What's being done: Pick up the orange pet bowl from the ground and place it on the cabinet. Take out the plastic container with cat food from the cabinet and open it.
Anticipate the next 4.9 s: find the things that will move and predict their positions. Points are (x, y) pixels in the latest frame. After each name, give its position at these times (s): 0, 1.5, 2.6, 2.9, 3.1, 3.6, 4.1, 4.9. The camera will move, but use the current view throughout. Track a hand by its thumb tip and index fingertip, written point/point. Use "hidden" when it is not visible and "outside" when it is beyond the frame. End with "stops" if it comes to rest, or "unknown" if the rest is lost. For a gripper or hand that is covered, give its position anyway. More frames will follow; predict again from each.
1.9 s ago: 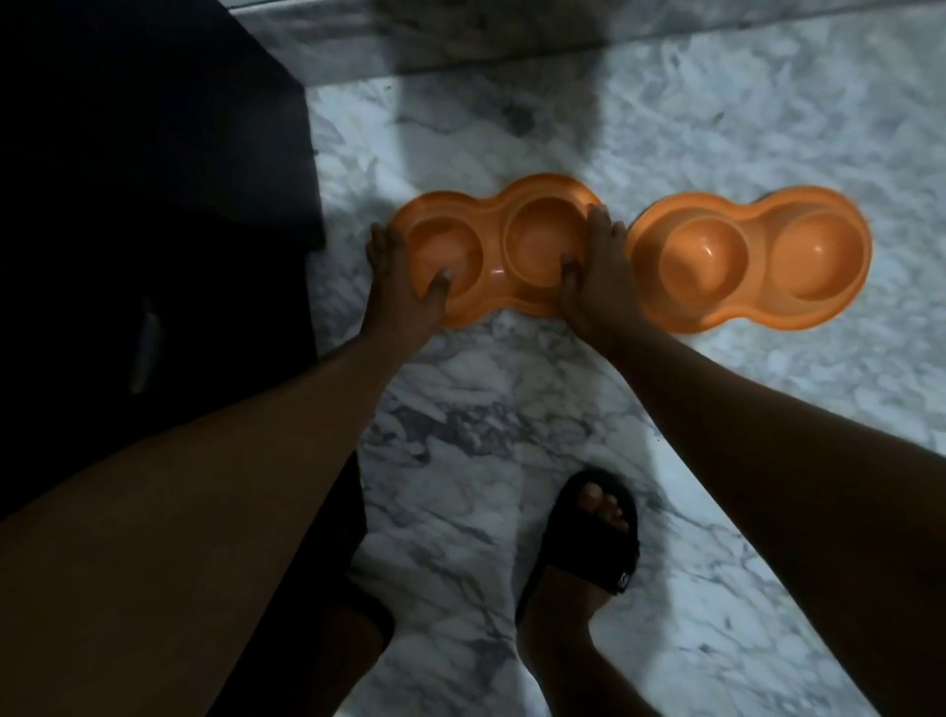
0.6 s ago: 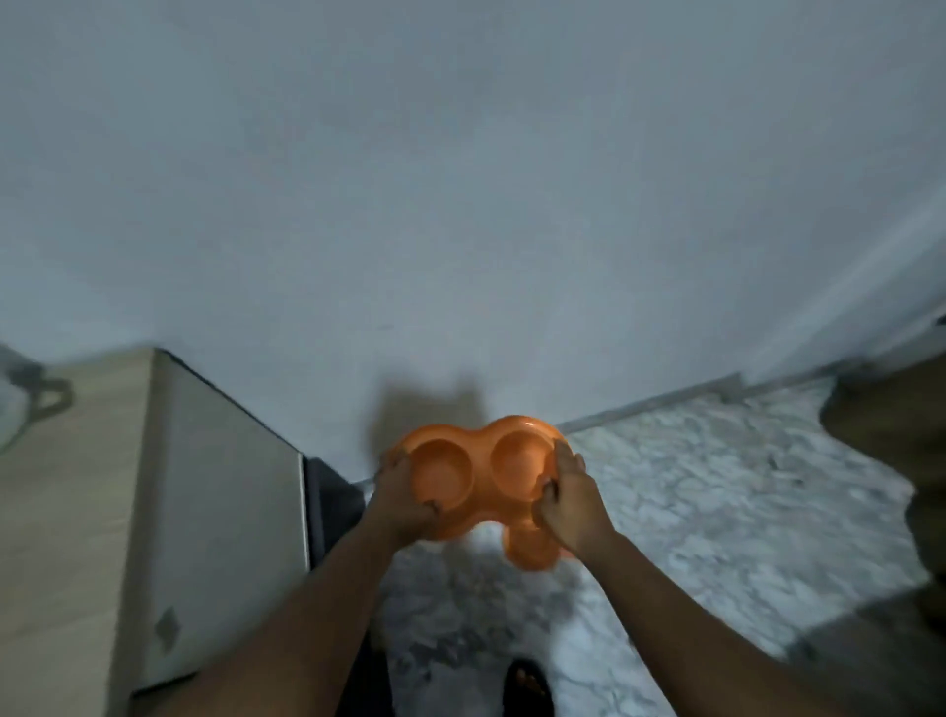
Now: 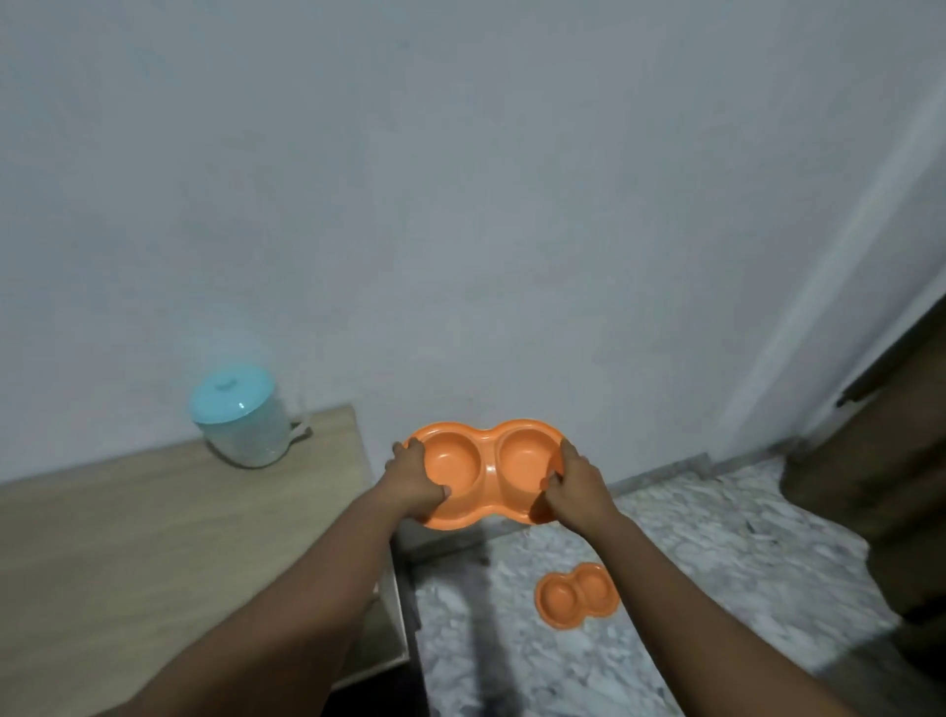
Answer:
orange double pet bowl: (488, 472) outside outside stops
left hand: (450, 489)/(416, 445) outside outside outside outside outside outside outside
right hand: (557, 472)/(562, 439) outside/(24, 552) outside outside outside outside outside outside

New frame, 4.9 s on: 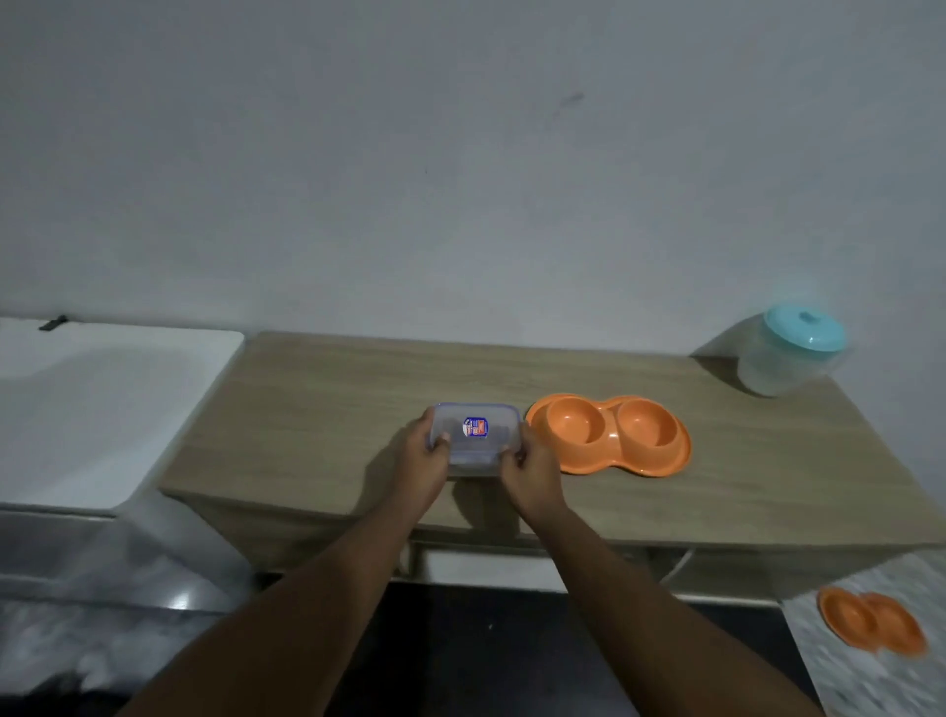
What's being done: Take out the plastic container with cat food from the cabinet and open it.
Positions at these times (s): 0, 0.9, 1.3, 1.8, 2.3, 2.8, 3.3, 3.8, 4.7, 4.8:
clear plastic food container: (475, 444) (459, 428) (459, 424) (460, 421) (459, 421) (459, 423) (454, 416) stops
clip-on container lid with sticker: (475, 429) (459, 417) (459, 413) (459, 410) (458, 415) (458, 417) (453, 409) (457, 409) (460, 401) (462, 383)
left hand: (447, 430)/(444, 407) (430, 414)/(419, 422) (432, 411)/(417, 406) (445, 422)/(446, 407) (466, 418)/(472, 438) (465, 428)/(469, 441) (445, 422)/(399, 404) (420, 402)/(415, 395) (412, 378)/(405, 369) (411, 367)/(405, 359)
right hand: (508, 449)/(500, 429) (487, 414)/(496, 418) (489, 409)/(507, 391) (483, 425)/(475, 405) (450, 403)/(459, 400) (446, 404)/(453, 400) (466, 390)/(458, 361) (501, 404)/(510, 385) (513, 396)/(509, 409) (512, 370)/(507, 377)

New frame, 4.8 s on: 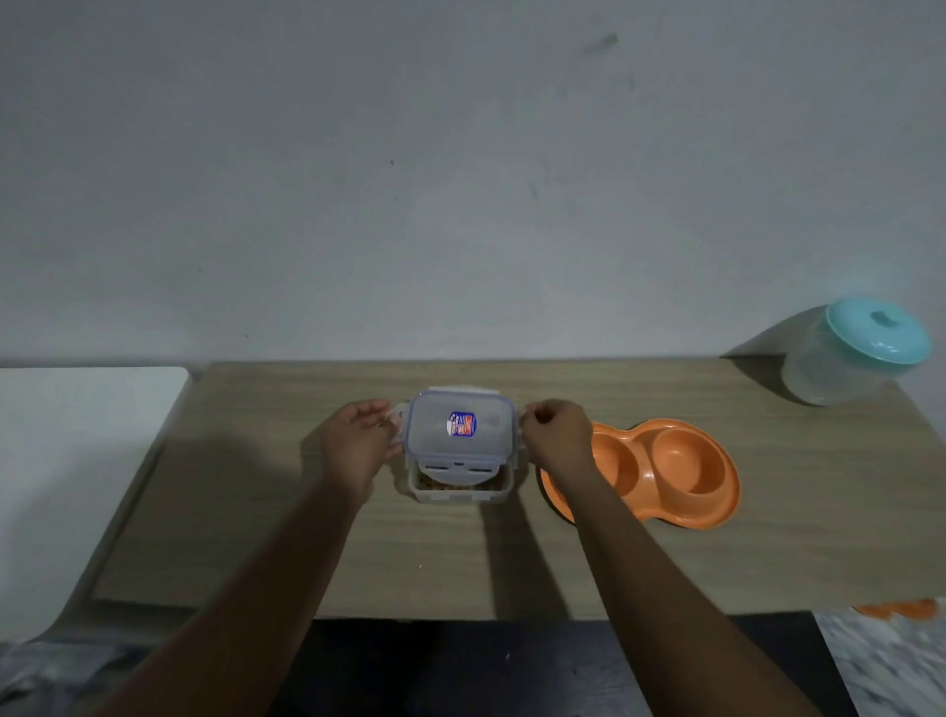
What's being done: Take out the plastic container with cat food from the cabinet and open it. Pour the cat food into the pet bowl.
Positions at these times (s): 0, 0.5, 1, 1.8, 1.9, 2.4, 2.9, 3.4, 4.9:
clear plastic food container: (460, 472) (460, 472) (458, 464) (504, 431) (540, 415) (656, 438) (644, 464) (645, 469) (676, 456)
clip-on container lid with sticker: (461, 426) (460, 395) stops
left hand: (396, 421)/(387, 409) (421, 397)/(417, 380) (423, 413)/(421, 382) (466, 431)/(452, 398) (493, 419)/(478, 385) (633, 511)/(585, 457) (609, 523)/(570, 456) (598, 520)/(561, 456) (604, 526)/(573, 455)
right hand: (522, 414)/(517, 422) (505, 391)/(513, 380) (504, 439)/(501, 397) (556, 418)/(593, 388) (606, 390)/(616, 378) (694, 424)/(700, 392) (661, 474)/(673, 425) (654, 483)/(664, 434) (718, 443)/(720, 423)

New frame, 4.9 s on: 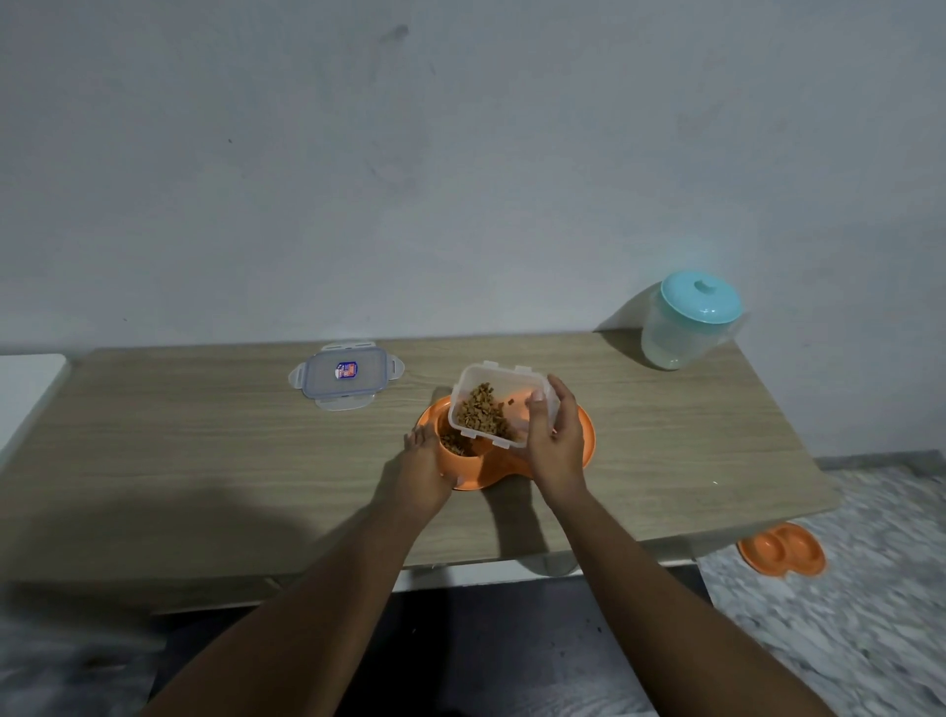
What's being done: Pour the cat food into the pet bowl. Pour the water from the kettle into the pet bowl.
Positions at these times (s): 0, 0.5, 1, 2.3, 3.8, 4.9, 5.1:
clear plastic food container: (501, 405) (513, 409) (390, 389) (331, 437) (291, 439) stops
clear water jug with blue lid: (689, 319) (689, 319) (689, 319) (689, 319) (694, 315) (614, 375) (608, 382)
left hand: (461, 481)/(437, 418) (473, 476)/(443, 407) (356, 443)/(328, 363) (277, 465)/(262, 406) (705, 351)/(667, 315) (548, 449)/(519, 410) (550, 445)/(522, 409)
right hand: (533, 390)/(546, 376) (560, 400)/(547, 397) (422, 361)/(407, 363) (341, 425)/(347, 391) (747, 320)/(741, 298) (683, 363)/(650, 332) (674, 359)/(641, 335)

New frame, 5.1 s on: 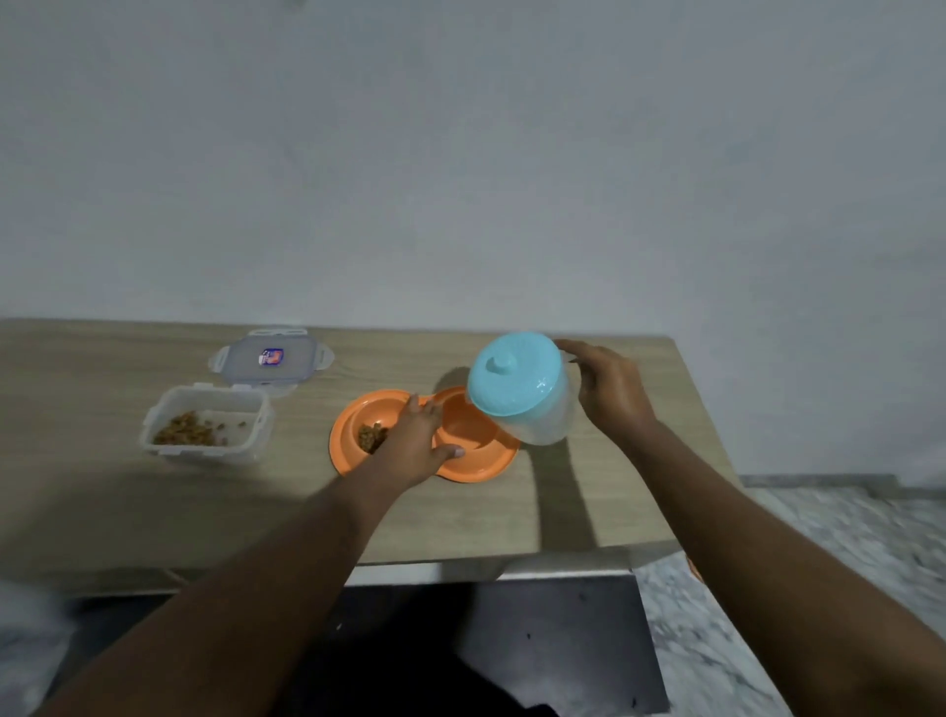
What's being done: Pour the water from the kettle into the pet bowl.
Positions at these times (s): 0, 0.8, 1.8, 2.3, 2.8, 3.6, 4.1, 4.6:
clear water jug with blue lid: (523, 387) (519, 387) (518, 386) (519, 385) (518, 386) (522, 384) (574, 349) (643, 298)
left hand: (465, 449)/(445, 409) (458, 453)/(438, 411) (458, 452)/(437, 404) (459, 451)/(438, 407) (458, 451)/(437, 406) (460, 451)/(439, 405) (549, 406)/(505, 345) (642, 331)/(613, 289)
right hand: (592, 367)/(561, 340) (571, 355)/(528, 335) (563, 347)/(517, 332) (572, 353)/(525, 333) (571, 353)/(526, 332) (579, 362)/(542, 338) (639, 342)/(614, 315) (691, 300)/(702, 272)

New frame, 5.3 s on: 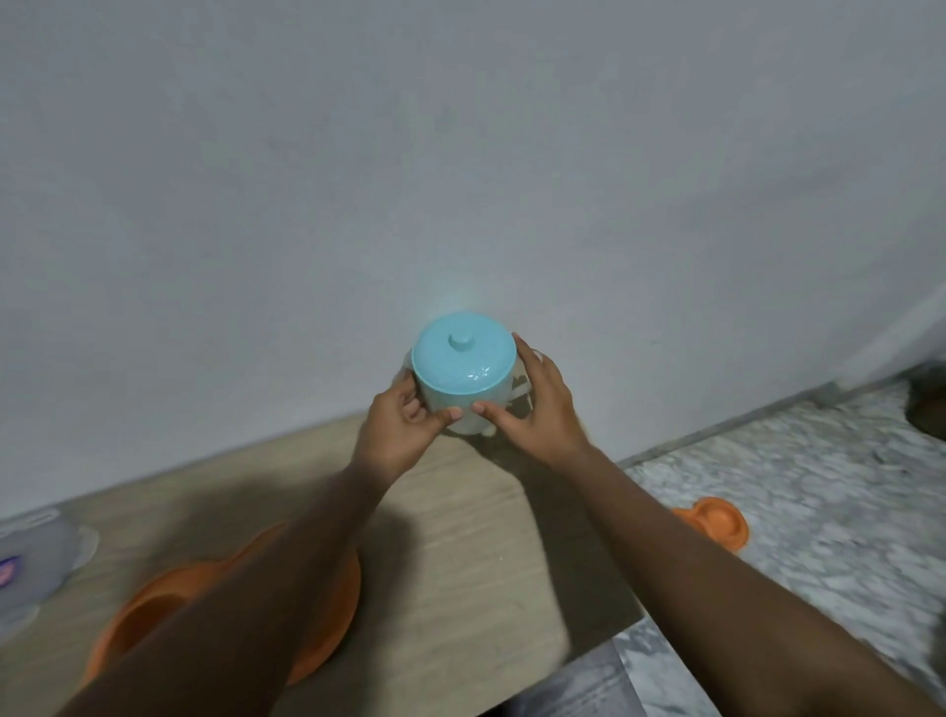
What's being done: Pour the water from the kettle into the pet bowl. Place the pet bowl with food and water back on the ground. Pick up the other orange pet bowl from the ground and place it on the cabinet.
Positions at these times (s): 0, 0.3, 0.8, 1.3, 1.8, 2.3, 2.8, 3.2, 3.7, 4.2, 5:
orange double pet bowl: (225, 621) (225, 621) (225, 621) (225, 629) (258, 632) (475, 607) (748, 461) (795, 447) (665, 508) (621, 557) (627, 558)
left hand: (458, 419)/(431, 374) (468, 428)/(433, 366) (215, 629)/(155, 556) outside/(124, 660) outside/(174, 679) (435, 695)/(382, 616) (726, 512)/(661, 470) (780, 489)/(719, 452) (654, 540)/(616, 523) (611, 582)/(584, 573) (678, 554)/(638, 536)
right hand: (476, 405)/(516, 337) (476, 405)/(527, 331) (288, 583)/(349, 476) (277, 617)/(314, 561) (341, 616)/(359, 557) (579, 608)/(587, 543) (826, 452)/(819, 411) (848, 443)/(836, 408) (701, 512)/(698, 492) (646, 563)/(646, 543) (690, 535)/(690, 514)

